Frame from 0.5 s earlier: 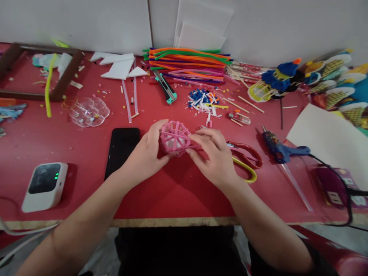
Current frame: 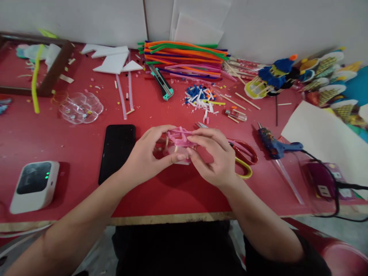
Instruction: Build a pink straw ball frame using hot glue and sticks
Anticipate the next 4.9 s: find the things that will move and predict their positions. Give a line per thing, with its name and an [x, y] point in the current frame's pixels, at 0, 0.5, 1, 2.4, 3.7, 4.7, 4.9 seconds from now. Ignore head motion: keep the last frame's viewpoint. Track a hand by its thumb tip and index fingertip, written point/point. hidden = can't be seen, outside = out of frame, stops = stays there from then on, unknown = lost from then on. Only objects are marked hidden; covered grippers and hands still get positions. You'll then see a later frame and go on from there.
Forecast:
pink straw ball frame: [179, 145] [182, 142] [184, 140] [177, 149] [171, 137] [179, 148] [177, 148]
left hand: [185, 156]/[177, 131] [181, 154]/[182, 137] [175, 149]/[180, 146] [183, 165]/[184, 130] [177, 153]/[164, 116] [179, 166]/[177, 119] [180, 166]/[178, 121]
right hand: [191, 149]/[187, 141] [191, 151]/[186, 147] [191, 150]/[184, 147] [186, 154]/[188, 151] [184, 151]/[180, 151] [197, 158]/[193, 157] [196, 158]/[191, 157]

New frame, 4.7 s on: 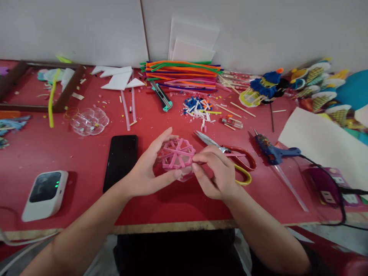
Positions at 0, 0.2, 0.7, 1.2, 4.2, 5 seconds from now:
pink straw ball frame: [178, 157] [177, 157] [178, 155] [174, 152] [165, 153] [171, 152]
left hand: [179, 174]/[176, 130] [180, 173]/[177, 132] [184, 180]/[178, 134] [167, 150]/[168, 150] [144, 134]/[148, 126] [180, 181]/[169, 128]

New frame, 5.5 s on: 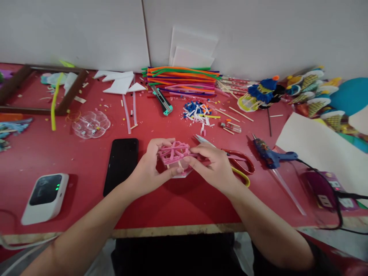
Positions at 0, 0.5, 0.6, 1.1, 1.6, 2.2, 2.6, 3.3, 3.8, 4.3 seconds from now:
pink straw ball frame: [175, 159] [183, 157] [183, 157] [185, 156] [185, 154] [167, 154] [168, 152] [169, 154] [171, 156] [176, 158]
left hand: [181, 170]/[171, 146] [172, 157]/[172, 158] [172, 158]/[174, 156] [173, 162]/[177, 159] [158, 151]/[169, 144] [175, 160]/[170, 154] [175, 164]/[180, 159] [174, 170]/[168, 132] [182, 174]/[169, 138] [177, 171]/[179, 160]
right hand: [185, 157]/[186, 157] [192, 155]/[192, 157] [194, 154]/[192, 157] [198, 154]/[197, 160] [200, 155]/[200, 161] [191, 162]/[185, 161] [182, 171]/[176, 173] [213, 141]/[203, 141] [183, 165]/[184, 162] [189, 159]/[184, 159]

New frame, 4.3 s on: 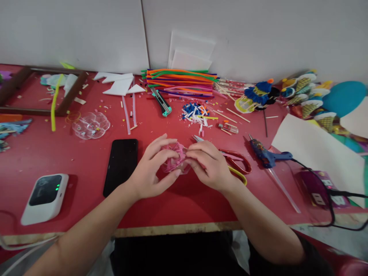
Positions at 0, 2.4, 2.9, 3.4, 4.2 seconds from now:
blue hot glue gun: [265, 154] [307, 135] [216, 168] [214, 177] [215, 181]
left hand: [176, 171]/[179, 160] [171, 165]/[172, 141] [169, 158]/[169, 140] [173, 165]/[174, 138] [174, 171]/[174, 140]
right hand: [188, 159]/[183, 159] [278, 137]/[280, 136] [208, 170]/[204, 161] [215, 185]/[205, 170] [217, 180]/[208, 174]

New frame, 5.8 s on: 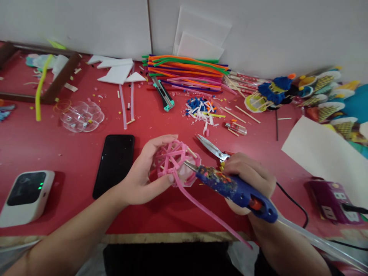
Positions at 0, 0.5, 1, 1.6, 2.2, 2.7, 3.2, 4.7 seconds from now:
pink straw ball frame: [178, 163] [178, 162] [178, 161] [176, 163] [177, 165] [177, 166] [178, 166] [173, 157]
blue hot glue gun: [236, 191] [238, 188] [237, 187] [238, 187] [240, 191] [241, 189] [241, 186] [229, 145]
left hand: [174, 178]/[175, 142] [174, 180]/[176, 142] [174, 177]/[175, 141] [173, 179]/[173, 143] [174, 186]/[175, 146] [171, 186]/[177, 147] [172, 186]/[177, 147] [168, 168]/[169, 138]
right hand: [228, 186]/[223, 181] [228, 190]/[225, 180] [230, 182]/[225, 180] [230, 179]/[225, 179] [230, 185]/[227, 184] [232, 185]/[227, 183] [230, 185]/[228, 180] [229, 154]/[226, 145]

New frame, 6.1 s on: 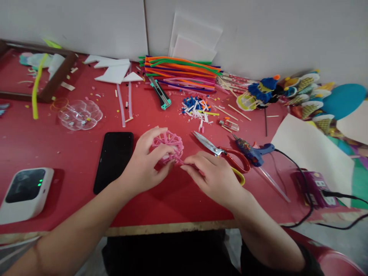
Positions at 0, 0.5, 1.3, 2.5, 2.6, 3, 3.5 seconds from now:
pink straw ball frame: [168, 148] [171, 148] [178, 157] [181, 173] [180, 176] [175, 172] [178, 156]
left hand: [170, 160]/[173, 153] [172, 160]/[174, 156] [174, 169]/[176, 167] [170, 183]/[174, 182] [173, 189]/[174, 182] [174, 183]/[177, 174] [166, 161]/[171, 151]
right hand: [184, 167]/[183, 168] [189, 158]/[190, 161] [198, 153]/[195, 155] [195, 165]/[187, 158] [195, 167]/[184, 160] [189, 170]/[183, 171] [193, 165]/[186, 168]

